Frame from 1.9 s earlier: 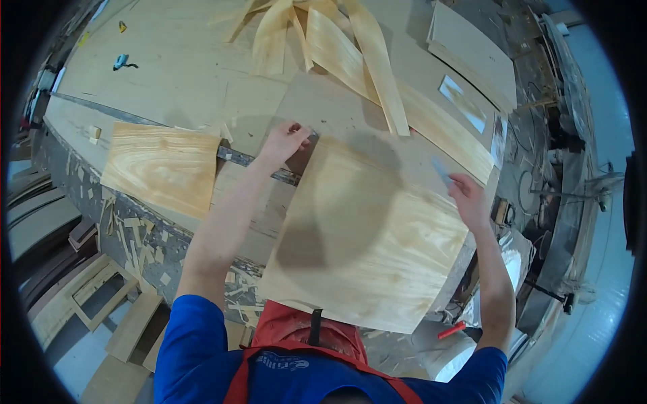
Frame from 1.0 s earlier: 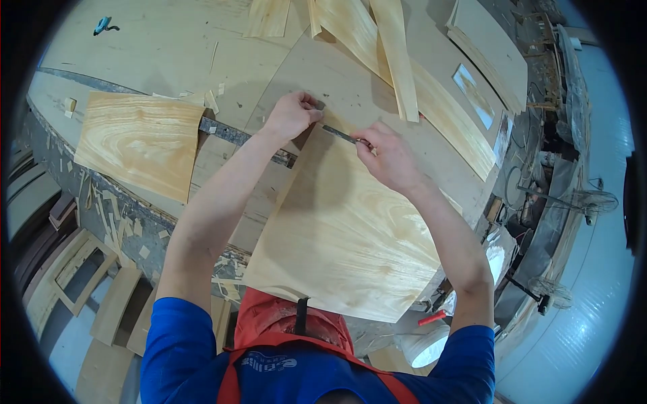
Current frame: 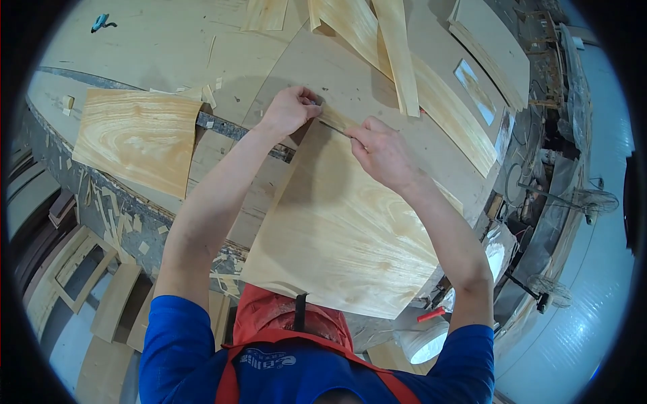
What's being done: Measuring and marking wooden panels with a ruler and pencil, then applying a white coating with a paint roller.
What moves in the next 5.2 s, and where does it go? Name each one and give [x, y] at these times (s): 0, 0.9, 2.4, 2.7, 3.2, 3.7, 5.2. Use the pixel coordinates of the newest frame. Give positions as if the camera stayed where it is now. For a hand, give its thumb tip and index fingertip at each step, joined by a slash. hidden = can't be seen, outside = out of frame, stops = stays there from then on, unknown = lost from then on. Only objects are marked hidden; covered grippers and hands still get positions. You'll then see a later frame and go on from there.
thin steel knife blade: [338, 129] [353, 140] [406, 176] [418, 185] [435, 197] [446, 206] [465, 210]
long pale veneer strip: hidden [356, 127] [362, 137] [366, 141] [372, 146] [378, 152] [378, 153]
left hand: [320, 111]/[316, 101] [321, 118]/[317, 103] [317, 119]/[317, 102] [316, 119]/[317, 102] [313, 117]/[313, 99] [310, 116]/[311, 98] [304, 114]/[306, 101]
right hand: [357, 140]/[351, 133] [374, 152]/[367, 145] [419, 184]/[415, 179] [430, 192]/[425, 187] [444, 203]/[440, 198] [455, 213]/[451, 208] [473, 223]/[472, 217]

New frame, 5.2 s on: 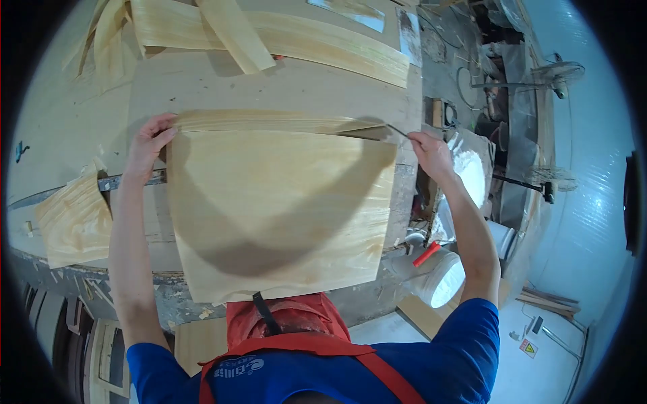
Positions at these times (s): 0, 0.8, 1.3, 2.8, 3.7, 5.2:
thin steel knife blade: [400, 132] [393, 126] [415, 156] [232, 162] [190, 141] [186, 135]
long pale veneer strip: [281, 120] [282, 112] [175, 96] [110, 43] stops
left hand: [173, 129]/[174, 116] [173, 119]/[177, 117] [58, 113]/[63, 108] unknown
right hand: [416, 142]/[412, 137] [410, 135]/[406, 128] [429, 173]/[428, 166] [245, 176]/[244, 173] [193, 138]/[197, 143] [194, 151]/[193, 141]

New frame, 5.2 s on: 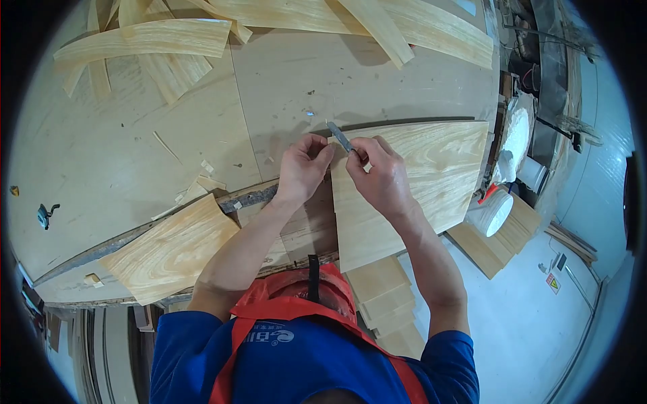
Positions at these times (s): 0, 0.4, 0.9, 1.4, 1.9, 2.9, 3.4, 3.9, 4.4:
thin steel knife blade: [341, 137] [337, 137] [340, 141] [341, 147] [341, 148] [336, 154] [342, 165] [342, 173] [344, 182]
short narrow veneer offcut: hidden hidden hidden hidden [334, 142] [332, 153] [329, 150] [331, 152] [331, 155]
left hand: [331, 147]/[328, 148] [330, 146]/[326, 144] [331, 148]/[322, 142] [330, 147]/[322, 140] [330, 147]/[324, 138] [325, 164]/[320, 159] [332, 179]/[330, 182] [336, 182]/[334, 185] [333, 186]/[330, 187]
right hand: [356, 154]/[356, 145] [353, 152]/[352, 143] [357, 158]/[356, 149] [353, 163]/[353, 156] [351, 163]/[351, 156] [349, 169]/[350, 164] [351, 181]/[352, 177] [351, 188]/[352, 183] [351, 196]/[352, 192]

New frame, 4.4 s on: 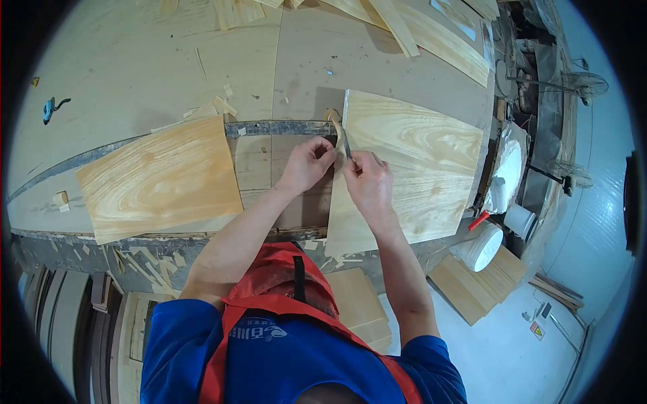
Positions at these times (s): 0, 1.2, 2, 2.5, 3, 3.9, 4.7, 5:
thin steel knife blade: [347, 144] [343, 161] [337, 176] [341, 188] [336, 198] [334, 214] [338, 217] [329, 208]
short narrow veneer offcut: [337, 127] [334, 136] [331, 145] stops
left hand: [334, 151]/[331, 154] [334, 159]/[329, 161] [330, 182]/[327, 188] [331, 199]/[326, 203] [332, 208]/[326, 212] [328, 221]/[324, 226] [333, 230]/[327, 230] [325, 225]/[321, 230]
right hand: [351, 161]/[353, 155] [350, 179]/[351, 175] [344, 190]/[346, 188] [344, 204]/[347, 201] [342, 214]/[344, 211] [341, 224]/[343, 223] [339, 224]/[344, 223] [336, 222]/[339, 220]

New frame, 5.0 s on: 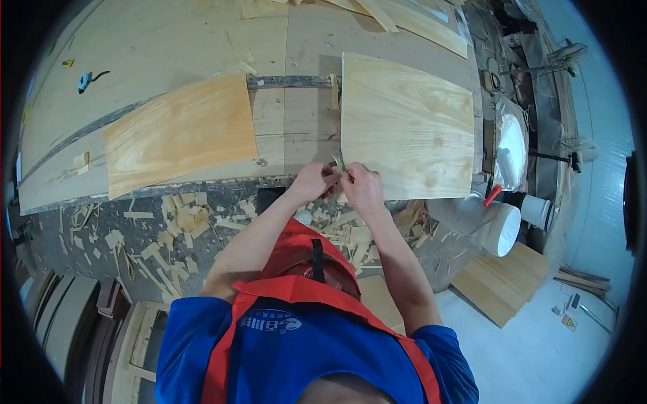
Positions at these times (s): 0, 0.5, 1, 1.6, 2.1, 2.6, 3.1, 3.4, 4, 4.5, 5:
thin steel knife blade: [341, 162] [348, 178] [346, 187] [344, 195] [345, 201] [343, 214] [363, 243] [360, 246] stops
short narrow veneer offcut: [337, 172] [341, 184] [337, 185] [338, 183] [337, 184] [305, 190] hidden hidden hidden hidden hidden
left hand: [339, 179]/[335, 186] [343, 187]/[337, 193] [342, 197]/[338, 204] [341, 204]/[337, 210] [339, 206]/[336, 212] [297, 211]/[293, 216] [296, 175]/[290, 176] [343, 131]/[336, 134] [330, 94]/[323, 90] [327, 106]/[325, 103] [330, 137]/[332, 130]
right hand: [348, 176]/[351, 173] [353, 190]/[355, 186] [352, 198]/[353, 195] [350, 208]/[352, 205] [349, 212]/[351, 209] [352, 227]/[353, 225] [367, 252]/[369, 247] [365, 257]/[367, 251] stops

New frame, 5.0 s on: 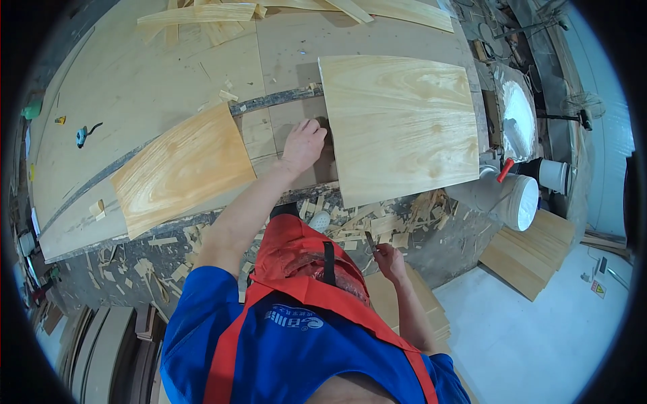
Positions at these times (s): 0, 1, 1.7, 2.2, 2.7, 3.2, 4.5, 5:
thin steel knife blade: [371, 242] [373, 246] [377, 236] [368, 243] [375, 244] [380, 248] [407, 243] [418, 229]
left hand: [321, 141]/[322, 134] [285, 186]/[288, 178] [303, 86]/[299, 81] [307, 103]/[307, 103] [323, 148]/[323, 142] [279, 218]/[268, 213] [304, 48]/[292, 43] [314, 60]/[305, 47]
right hand: [376, 252]/[377, 247] [377, 254]/[379, 251] [381, 246]/[383, 243] [373, 254]/[374, 250] [379, 253]/[381, 250] [383, 254]/[384, 253] [411, 250]/[412, 251] [423, 235]/[423, 236]

